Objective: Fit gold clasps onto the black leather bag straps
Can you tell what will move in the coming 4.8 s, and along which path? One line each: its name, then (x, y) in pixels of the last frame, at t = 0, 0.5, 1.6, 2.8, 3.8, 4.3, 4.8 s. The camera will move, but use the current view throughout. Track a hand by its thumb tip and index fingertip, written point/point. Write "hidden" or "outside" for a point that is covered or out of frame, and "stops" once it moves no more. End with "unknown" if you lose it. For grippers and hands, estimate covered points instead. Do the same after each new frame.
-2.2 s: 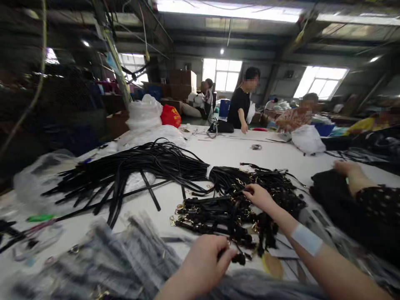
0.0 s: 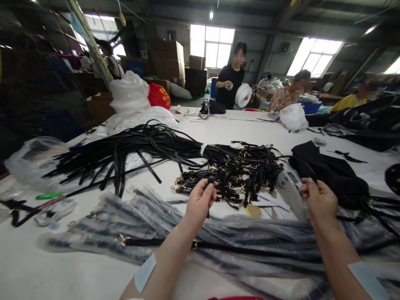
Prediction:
short black strap with gold buckle and clasp: (208, 185) (201, 191) (238, 218) (255, 258) (221, 234) (238, 249) (235, 235)
long black leather strap: (250, 156) (209, 163) (215, 172) (281, 225) (331, 201) (338, 244) (313, 246)
left hand: (215, 184)/(217, 187) (215, 191)/(208, 197) (215, 212)/(233, 201) (262, 251)/(277, 242) (215, 235)/(226, 241) unknown
right hand: (308, 179)/(303, 182) (258, 205)/(254, 207) (279, 229)/(270, 205) (322, 268)/(315, 274) outside (255, 249)/(246, 240) (242, 229)/(242, 232)

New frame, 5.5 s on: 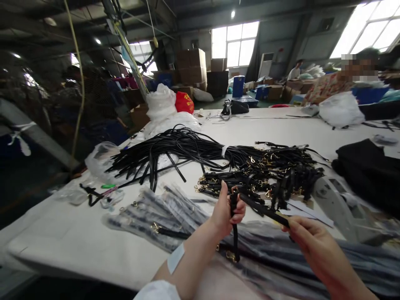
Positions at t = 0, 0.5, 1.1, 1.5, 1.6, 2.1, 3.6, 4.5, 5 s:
short black strap with gold buckle and clasp: (234, 221) (232, 224) (230, 222) (234, 226) (245, 217) (255, 229) stops
long black leather strap: (288, 224) (286, 225) (284, 223) (281, 223) (283, 227) (302, 234) (305, 237) (302, 227) (304, 230)
left hand: (223, 181)/(236, 207) (234, 189)/(235, 211) (226, 185)/(230, 208) (255, 203)/(248, 212) (264, 214)/(258, 223) (272, 235)/(265, 245) (269, 233)/(271, 244) (268, 232)/(261, 240) (269, 232)/(259, 239)
right hand: (287, 221)/(284, 230) (282, 218)/(282, 233) (280, 217)/(283, 233) (276, 218)/(277, 232) (275, 218)/(271, 227) (291, 216)/(272, 218) (284, 218)/(267, 225) (286, 214)/(269, 218) (310, 217)/(277, 223)

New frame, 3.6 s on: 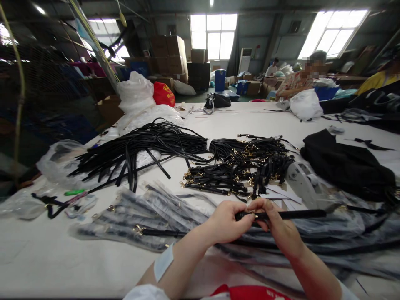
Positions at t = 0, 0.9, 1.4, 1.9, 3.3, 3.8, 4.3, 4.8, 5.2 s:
long black leather strap: (281, 215) (279, 207) (281, 209) (278, 210) (287, 214) (293, 206) (275, 208) (264, 214) (263, 219)
left hand: (252, 217)/(254, 226) (251, 216)/(245, 224) (252, 215)/(243, 224) (251, 213)/(242, 223) (251, 215)/(246, 225) (257, 222)/(250, 218) (259, 217)/(253, 216) (260, 218)/(255, 215) (264, 227)/(259, 219)
right hand: (264, 201)/(250, 210) (266, 198)/(252, 203) (285, 197)/(258, 207) (282, 195)/(276, 211) (262, 208)/(249, 208) (277, 198)/(269, 184) (278, 196)/(274, 212) (264, 205)/(266, 222) (261, 209)/(262, 228)

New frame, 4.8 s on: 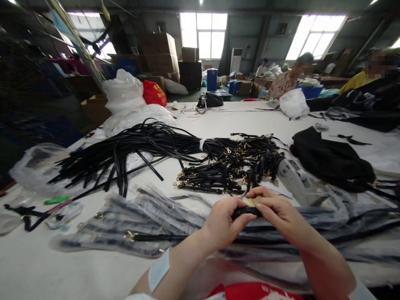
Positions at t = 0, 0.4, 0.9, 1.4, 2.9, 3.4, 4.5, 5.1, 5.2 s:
short black strap with gold buckle and clasp: (238, 213) (239, 217) (237, 214) (239, 214) (235, 214) (224, 203) (217, 200) (220, 209) (223, 212)
long black leather strap: (258, 212) (257, 217) (258, 213) (264, 218) (261, 214) (275, 220) (275, 215) (267, 217) (267, 222)
left hand: (254, 216)/(249, 213) (258, 225)/(253, 217) (256, 218)/(249, 212) (250, 215)/(249, 202) (251, 222)/(247, 208) (233, 218)/(234, 208) (223, 203)/(219, 211) (234, 218)/(238, 211) (238, 221)/(242, 214)
right hand: (257, 203)/(260, 220) (254, 207)/(256, 226) (257, 201)/(254, 214) (248, 223)/(243, 214) (256, 214)/(257, 209) (268, 205)/(267, 198) (267, 207)/(259, 209) (261, 212)/(267, 230) (259, 212)/(268, 233)

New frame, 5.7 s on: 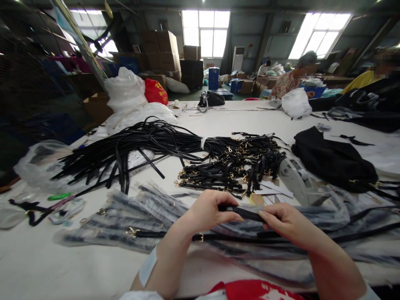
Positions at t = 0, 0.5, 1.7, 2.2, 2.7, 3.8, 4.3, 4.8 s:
short black strap with gold buckle and clasp: (224, 208) (230, 214) hidden (216, 205) (177, 230) hidden hidden outside
long black leather strap: (262, 220) (260, 222) hidden (270, 239) (270, 235) (210, 207) (295, 244) outside
assembled black strap with gold fittings: (244, 238) (244, 238) (244, 238) (244, 238) (244, 238) (211, 211) (302, 249) outside
left hand: (242, 219)/(239, 210) (249, 226)/(246, 215) unknown
right hand: (256, 214)/(268, 232) (252, 214)/(245, 218) (250, 215)/(251, 218) (283, 231)/(273, 214) (327, 256)/(302, 224) (313, 235)/(300, 229) outside outside

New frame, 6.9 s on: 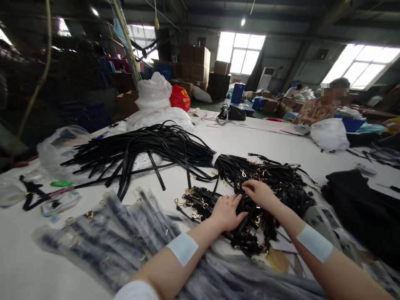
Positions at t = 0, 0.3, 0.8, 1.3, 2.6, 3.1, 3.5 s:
long black leather strap with gold clasp: hidden hidden (216, 163) (239, 176) outside (323, 292) hidden
left hand: (248, 214)/(242, 196) (249, 213)/(241, 195) (247, 212)/(241, 196) (258, 232)/(250, 219) (286, 297)/outside unknown
right hand: (244, 189)/(242, 189) (229, 176)/(232, 173) (252, 167)/(251, 172) (279, 227)/(274, 217) outside unknown

